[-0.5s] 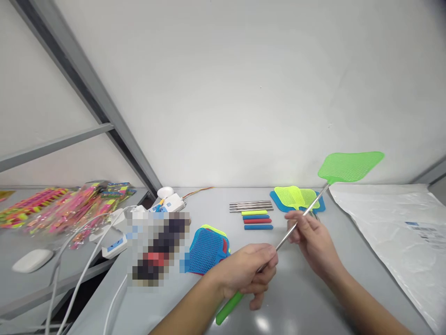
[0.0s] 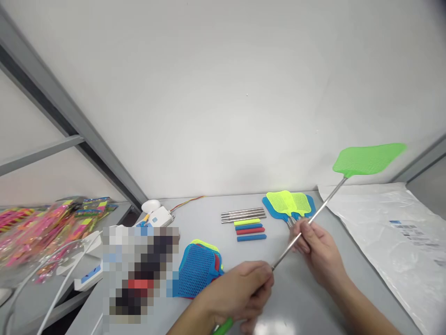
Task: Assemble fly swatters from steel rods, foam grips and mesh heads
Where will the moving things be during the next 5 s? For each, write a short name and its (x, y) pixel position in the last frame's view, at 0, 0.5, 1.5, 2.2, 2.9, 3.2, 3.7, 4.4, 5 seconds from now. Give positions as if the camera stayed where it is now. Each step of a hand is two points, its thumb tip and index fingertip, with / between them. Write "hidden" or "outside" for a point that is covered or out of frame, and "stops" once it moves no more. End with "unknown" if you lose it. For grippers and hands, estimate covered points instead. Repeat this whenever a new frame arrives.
green fly swatter: (307, 225) (332, 223) (417, 272) (376, 236) (353, 239) (343, 236) (366, 248) (331, 270) (373, 272)
left hand: (274, 268)/(270, 289) (283, 276)/(276, 300) outside (269, 301)/(266, 320) (246, 307)/(247, 326) (249, 305)/(251, 324) (255, 317)/(257, 322) (249, 320)/(258, 327) (249, 330)/outside
right hand: (302, 222)/(295, 233) (311, 229)/(303, 244) (372, 268)/(357, 273) (312, 262)/(301, 261) (324, 247)/(315, 251) (320, 244)/(311, 249) (353, 238)/(353, 266) (367, 228)/(369, 245) (313, 280)/(280, 276)

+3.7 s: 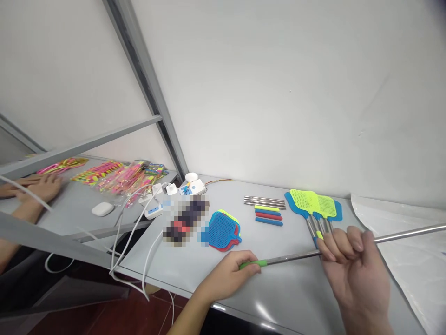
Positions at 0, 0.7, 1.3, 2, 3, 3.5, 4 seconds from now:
green fly swatter: (380, 240) (337, 246) (374, 247) (376, 252) (311, 249) (303, 249) (308, 232)
left hand: (261, 267)/(262, 273) (258, 262)/(262, 272) (257, 263)/(261, 277) (259, 261)/(263, 273) (254, 257)/(256, 273) (263, 257)/(264, 274) (304, 259)/(309, 268)
right hand: (369, 231)/(361, 253) (386, 224)/(382, 236) (316, 242)/(289, 234) (310, 240)/(286, 224) (384, 243)/(355, 217) (336, 239)/(336, 220) (304, 250)/(296, 252)

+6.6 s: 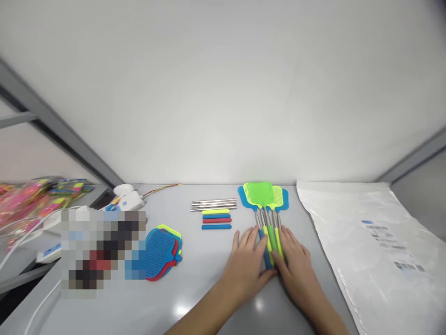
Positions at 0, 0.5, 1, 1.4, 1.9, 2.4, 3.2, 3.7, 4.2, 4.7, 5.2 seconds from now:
blue foam grip: (216, 226) (223, 229) (224, 237) (225, 239) (218, 255) (226, 261) (226, 253) (229, 255) stops
telescopic steel rod: (214, 200) (214, 200) (212, 204) (211, 204) (204, 178) (223, 233) (215, 244) (215, 248) (224, 247) (231, 245) (230, 247)
left hand: (277, 272)/(271, 237) (225, 251)/(223, 239) (210, 248)/(210, 243) (209, 251)/(211, 250) (218, 266)/(217, 258) (226, 263)/(228, 253) (229, 264)/(224, 252) (228, 260)/(228, 257) (229, 262)/(231, 261) (229, 261)/(231, 263) (228, 261)/(233, 259)
right hand: (275, 250)/(276, 229) (251, 247)/(246, 233) (202, 200)/(203, 203) (200, 205)/(203, 206) (191, 178)/(195, 176) (228, 200)/(226, 233) (210, 221)/(215, 253) (209, 233)/(215, 258) (216, 235)/(221, 258) (216, 237)/(215, 257) (214, 240)/(210, 258)

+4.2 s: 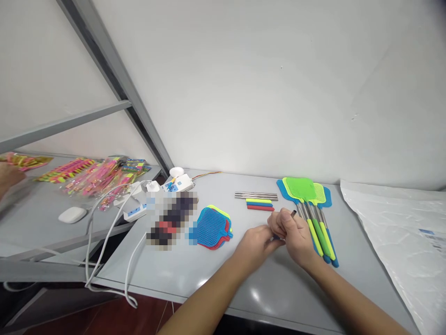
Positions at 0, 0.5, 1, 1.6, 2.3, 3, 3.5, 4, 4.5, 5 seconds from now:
blue foam grip: (275, 237) (277, 236) (277, 237) (206, 251) (214, 289) hidden hidden hidden hidden hidden
telescopic steel rod: (284, 225) (285, 226) (285, 227) (201, 230) (209, 238) (260, 232) (260, 233) (258, 239) (259, 238) (262, 241)
blue mesh swatter head: (210, 227) (210, 227) (210, 227) (210, 227) (236, 195) (284, 190) (281, 191) (275, 196) (283, 195) (278, 194)
left hand: (282, 241)/(283, 241) (280, 240)/(281, 242) (280, 241)/(285, 240) (211, 248)/(218, 250) (212, 249)/(223, 251) (257, 243)/(266, 242) (257, 243)/(266, 243) (256, 245)/(264, 257) (260, 246)/(259, 261) (264, 246)/(265, 262)
right hand: (282, 213)/(285, 233) (281, 215)/(278, 232) (281, 217)/(274, 232) (222, 220)/(222, 211) (237, 195)/(239, 198) (290, 197)/(286, 188) (287, 198)/(285, 188) (283, 202)/(282, 187) (289, 203)/(287, 199) (265, 223)/(251, 235)

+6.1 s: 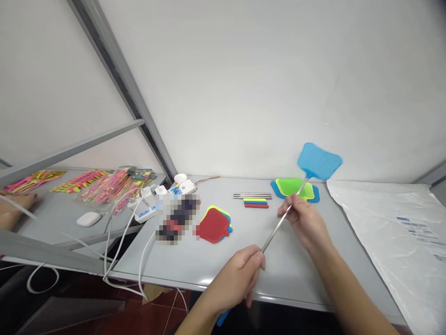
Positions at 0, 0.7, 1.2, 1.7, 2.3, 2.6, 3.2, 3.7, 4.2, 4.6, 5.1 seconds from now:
blue foam grip: (224, 315) (218, 295) hidden hidden (223, 253) (228, 245) (254, 245) (239, 250) (236, 248) (241, 247) (236, 248)
telescopic steel rod: (280, 223) (291, 205) (317, 200) (343, 205) (340, 202) (335, 200) (342, 190) (337, 184) (307, 192) (283, 201) (261, 215)
blue mesh swatter head: (319, 162) (352, 136) (418, 130) hidden hidden hidden hidden (436, 118) (413, 108) (341, 138) (297, 163)
left hand: (261, 253)/(264, 268) (257, 246)/(258, 262) (255, 247)/(252, 261) (256, 254)/(253, 269) (224, 255)/(226, 259) (228, 247)/(227, 254) (250, 245)/(254, 256) (236, 249)/(240, 260) (235, 246)/(238, 259) (237, 247)/(241, 261) (232, 246)/(236, 263)
right hand: (291, 194)/(287, 206) (301, 187)/(291, 196) (308, 195)/(301, 210) (311, 202)/(303, 221) (330, 188)/(326, 204) (310, 193)/(308, 208) (294, 199)/(288, 211) (283, 208)/(266, 209) (282, 200)/(267, 210) (286, 188)/(269, 189) (272, 195)/(253, 196)

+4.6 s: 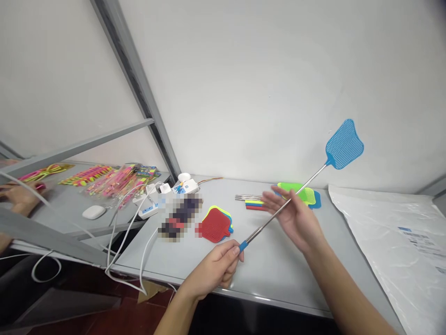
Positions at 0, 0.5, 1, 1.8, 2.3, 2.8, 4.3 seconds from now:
blue foam grip: (242, 247) (237, 247) (242, 245) (322, 227) (318, 231) (315, 236) hidden
telescopic steel rod: (286, 204) (264, 216) (255, 225) (326, 203) (316, 204) (309, 208) hidden
blue mesh swatter head: (344, 145) (302, 167) (282, 188) (338, 171) (317, 176) (307, 185) (295, 190)
telescopic steel rod: (249, 195) (249, 195) (249, 195) (249, 195) (249, 195) (249, 195) (247, 176)
left hand: (239, 246)/(241, 261) (234, 245)/(237, 262) (238, 242)/(244, 258) (323, 219)/(324, 231) (293, 216)/(292, 223) (296, 223)/(296, 229) (231, 238)/(229, 226)
right hand: (289, 191)/(272, 191) (275, 197)/(256, 197) (270, 201)/(257, 199) (324, 202)/(323, 213) (314, 201)/(314, 211) (309, 207)/(310, 210) (257, 184)/(257, 184)

